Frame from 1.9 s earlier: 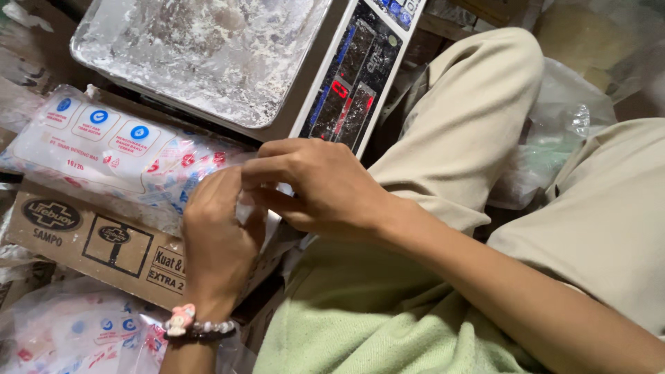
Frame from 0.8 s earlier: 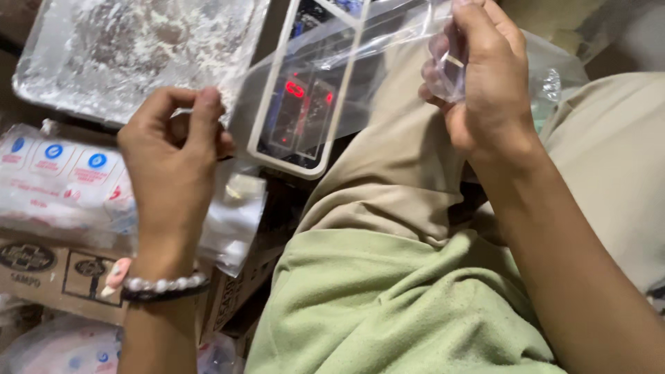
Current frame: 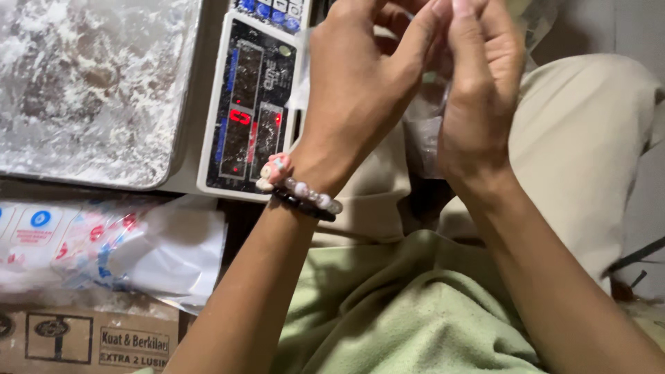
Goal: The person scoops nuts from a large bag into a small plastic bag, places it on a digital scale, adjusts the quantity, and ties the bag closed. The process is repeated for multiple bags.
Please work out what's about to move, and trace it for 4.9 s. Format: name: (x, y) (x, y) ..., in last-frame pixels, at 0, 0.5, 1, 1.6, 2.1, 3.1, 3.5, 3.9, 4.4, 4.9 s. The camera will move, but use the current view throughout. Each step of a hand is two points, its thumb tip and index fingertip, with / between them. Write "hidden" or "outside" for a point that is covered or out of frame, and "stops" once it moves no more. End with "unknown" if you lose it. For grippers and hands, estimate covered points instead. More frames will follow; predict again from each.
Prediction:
small clear plastic bag: (416, 68) (575, 28) (489, 65) (458, 88) (465, 92) (468, 98) (479, 103) (477, 101) (470, 97) (470, 106)
left hand: (443, 7)/(429, 7) outside/(533, 14) (485, 69)/(471, 59) (435, 62)/(431, 66) (451, 66)/(450, 64) (456, 64)/(463, 79) (456, 63)/(466, 73) (433, 59)/(448, 70) (478, 83)/(447, 58) (455, 109)/(475, 84)
right hand: (466, 12)/(439, 42) outside/(580, 16) (491, 72)/(503, 79) (482, 88)/(490, 83) (491, 77)/(488, 82) (481, 93)/(466, 86) (495, 77)/(470, 82) (522, 75)/(511, 78) (471, 109)/(482, 79) (480, 107)/(485, 93)

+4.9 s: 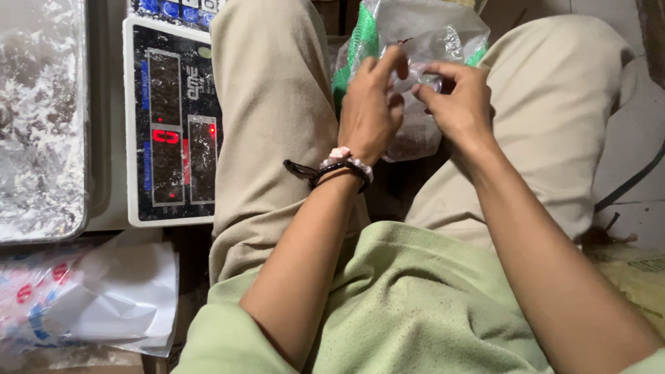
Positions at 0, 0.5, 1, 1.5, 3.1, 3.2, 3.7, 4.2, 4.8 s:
small clear plastic bag: (409, 88) (415, 63) (374, 61) (377, 59) (385, 66) (385, 69) (384, 66) (380, 59) (364, 60)
clear plastic scoop: hidden (441, 51) (441, 51) (441, 51) (422, 44) (416, 43) (422, 58) (418, 64) (429, 70)
left hand: (394, 96)/(407, 66) (403, 64)/(410, 30) (370, 81)/(370, 63) (371, 86)/(370, 58) (368, 83)/(374, 51) (369, 80)/(377, 53) (377, 91)/(372, 48) (369, 80)/(362, 35) (354, 77)/(342, 31)
right hand: (421, 87)/(424, 70) (421, 88)/(420, 82) (406, 133)/(441, 108) (402, 130)/(421, 140) (420, 64)/(404, 37) (415, 73)/(406, 44) (403, 88)/(421, 53) (411, 69)/(417, 52) (476, 39)/(465, 45)

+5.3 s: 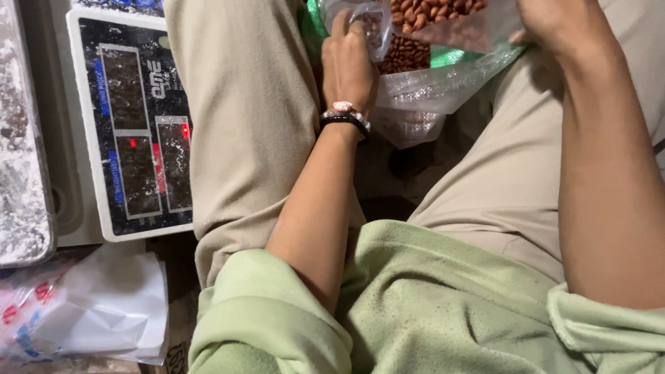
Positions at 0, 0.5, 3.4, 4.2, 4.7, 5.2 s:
small clear plastic bag: (364, 29) (356, 21) (370, 27) (382, 28) (380, 35) (375, 37)
clear plastic scoop: (449, 19) (432, 29) hidden (417, 45) (427, 22) (441, 25)
left hand: (354, 57)/(358, 23) (375, 65)/(364, 16) (361, 38)/(358, 15) (374, 50)/(366, 5) (368, 52)/(363, 10) (373, 51)/(372, 9)
right hand: outside/(510, 3) (495, 3)/outside unknown

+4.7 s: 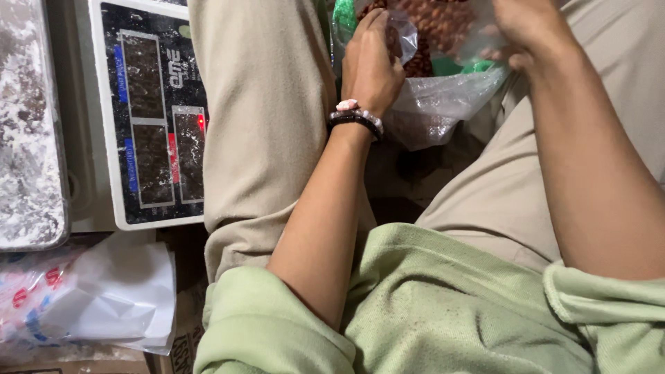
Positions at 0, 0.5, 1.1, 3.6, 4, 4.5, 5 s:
clear plastic scoop: (447, 25) (462, 30) (450, 39) (439, 34) (458, 11) stops
left hand: (385, 55)/(382, 11) (390, 53)/(391, 10) (385, 54)/(390, 14) (387, 52)/(385, 17) (384, 53)/(386, 18) (388, 54)/(382, 10) (390, 40)/(377, 40)
right hand: outside/(484, 9) outside/(537, 9) outside/(522, 4) (440, 35)/(451, 10) (421, 43)/(411, 51) (428, 35)/(414, 42) (419, 31)/(423, 18)

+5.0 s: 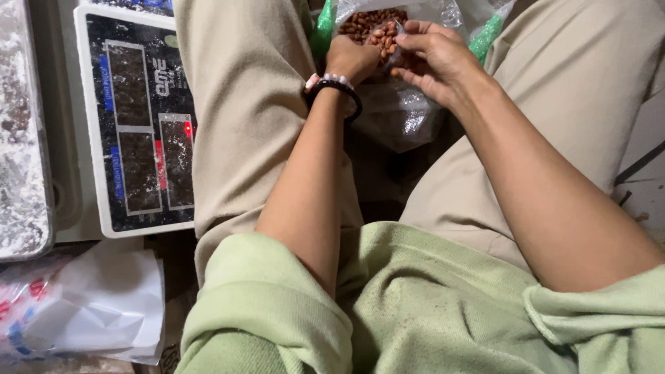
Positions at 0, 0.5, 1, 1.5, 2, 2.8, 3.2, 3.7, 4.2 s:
left hand: (375, 48)/(362, 49) (366, 27)/(365, 46) (365, 23)/(368, 20) (364, 41)/(357, 38) (374, 33)/(373, 29) (374, 39)/(373, 16) (367, 37)/(372, 16) (366, 32)/(367, 17) (368, 43)/(373, 22)
right hand: (401, 38)/(404, 26) (402, 33)/(409, 18) (410, 24)/(417, 12) (411, 28)/(415, 20) (420, 32)/(408, 30) outside/(404, 14) (410, 14)/(416, 8) (403, 9)/(410, 20) (405, 27)/(416, 31)

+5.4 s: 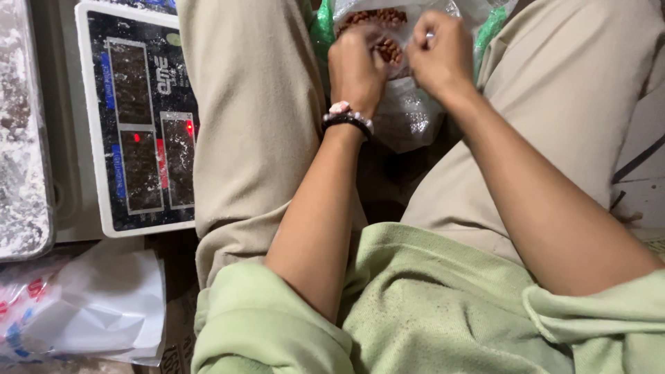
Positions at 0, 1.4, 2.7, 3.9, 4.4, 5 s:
small clear plastic bag: (391, 54) (393, 48) (164, 108) hidden outside outside
left hand: (375, 43)/(378, 19) (364, 25)/(370, 7) outside unknown
right hand: (419, 40)/(423, 45) (423, 23)/(447, 21) outside unknown

